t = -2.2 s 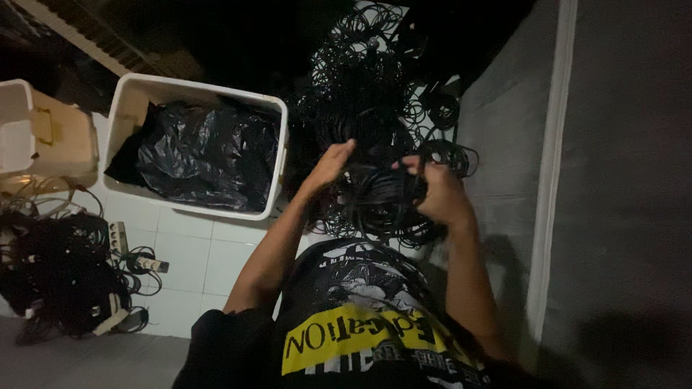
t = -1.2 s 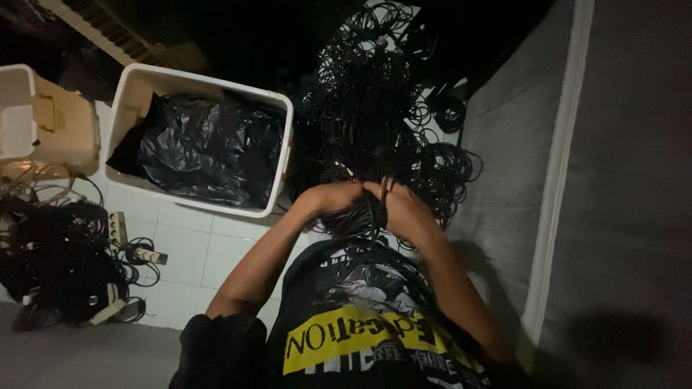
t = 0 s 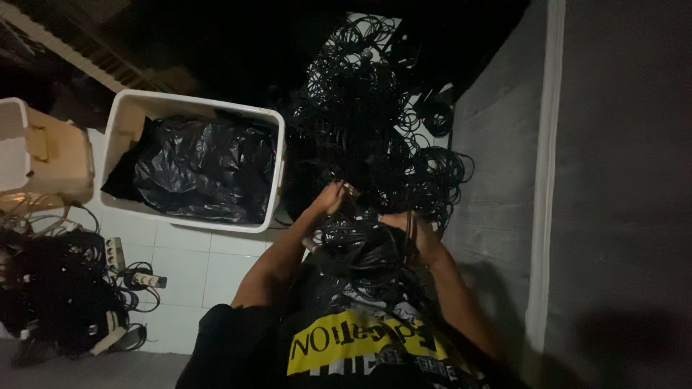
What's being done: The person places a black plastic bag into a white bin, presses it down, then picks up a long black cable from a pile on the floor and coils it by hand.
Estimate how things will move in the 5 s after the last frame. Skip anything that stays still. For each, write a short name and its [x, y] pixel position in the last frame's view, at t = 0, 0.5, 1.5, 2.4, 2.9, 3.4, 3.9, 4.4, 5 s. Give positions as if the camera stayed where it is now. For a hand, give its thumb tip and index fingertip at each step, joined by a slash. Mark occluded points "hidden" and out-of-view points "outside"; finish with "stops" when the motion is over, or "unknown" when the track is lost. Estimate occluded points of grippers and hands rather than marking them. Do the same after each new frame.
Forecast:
coiled black cable: [365, 240] [365, 229] [353, 219] [364, 213] [359, 227] [356, 227] [353, 221] [381, 204] [383, 198]
left hand: [347, 185]/[350, 184] [360, 197]/[352, 204] [339, 181]/[330, 192] [335, 196]/[332, 197] [361, 209]/[368, 207] [359, 209]/[361, 209] [347, 177]/[353, 182] [351, 222]/[356, 205] [356, 208]/[355, 190]
right hand: [391, 255]/[377, 220] [379, 231]/[381, 223] [369, 212]/[362, 213] [393, 221]/[393, 200] [384, 230]/[374, 207] [364, 233]/[371, 215] [365, 228]/[363, 212] [397, 198]/[400, 184] [406, 204]/[417, 191]

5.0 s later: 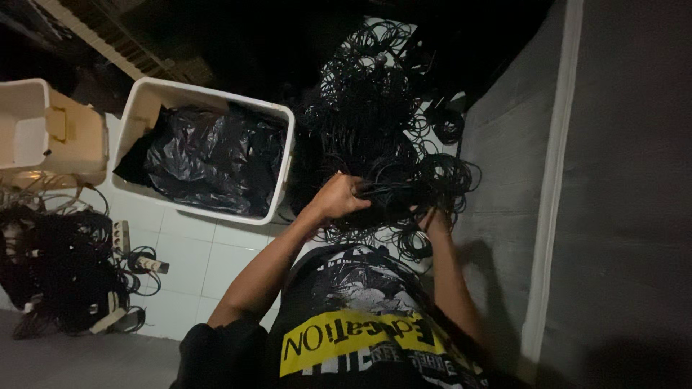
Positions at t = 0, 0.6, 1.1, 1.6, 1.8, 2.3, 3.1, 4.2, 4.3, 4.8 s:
coiled black cable: [391, 197] [374, 198] [365, 203] [369, 173] [379, 161] [377, 188] [363, 216] [368, 201] [369, 207] [350, 193]
left hand: [365, 204]/[365, 187] [359, 211]/[352, 203] [362, 216]/[357, 202] [328, 178]/[335, 149] [325, 182]/[332, 156] [365, 182]/[367, 171] [371, 164]/[374, 164] [342, 133]/[340, 164] [326, 127]/[328, 159] [340, 164]/[341, 144]
right hand: [413, 205]/[424, 193] [380, 224]/[389, 171] [367, 220]/[368, 208] [389, 186]/[398, 181] [396, 180]/[409, 184] [405, 215]/[415, 206] [393, 231]/[391, 217] [393, 192]/[394, 189] [395, 194]/[398, 189] [386, 198]/[388, 179]

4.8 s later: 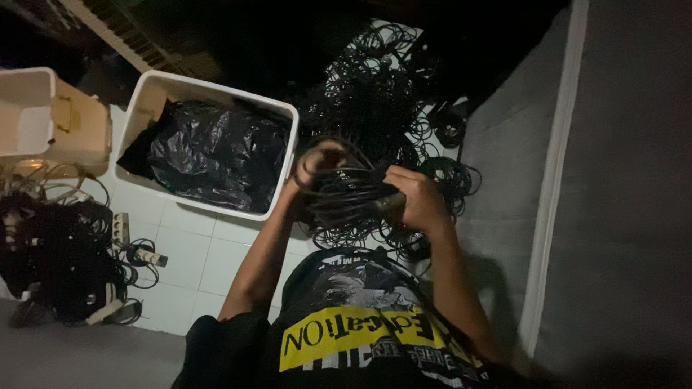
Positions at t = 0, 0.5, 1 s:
coiled black cable: [348, 192] [355, 214] [365, 221]
left hand: [340, 164]/[342, 145] [372, 217]/[376, 205] [369, 194]/[366, 197]
right hand: [383, 196]/[385, 177] [375, 220]/[383, 213] [398, 234]/[389, 212]

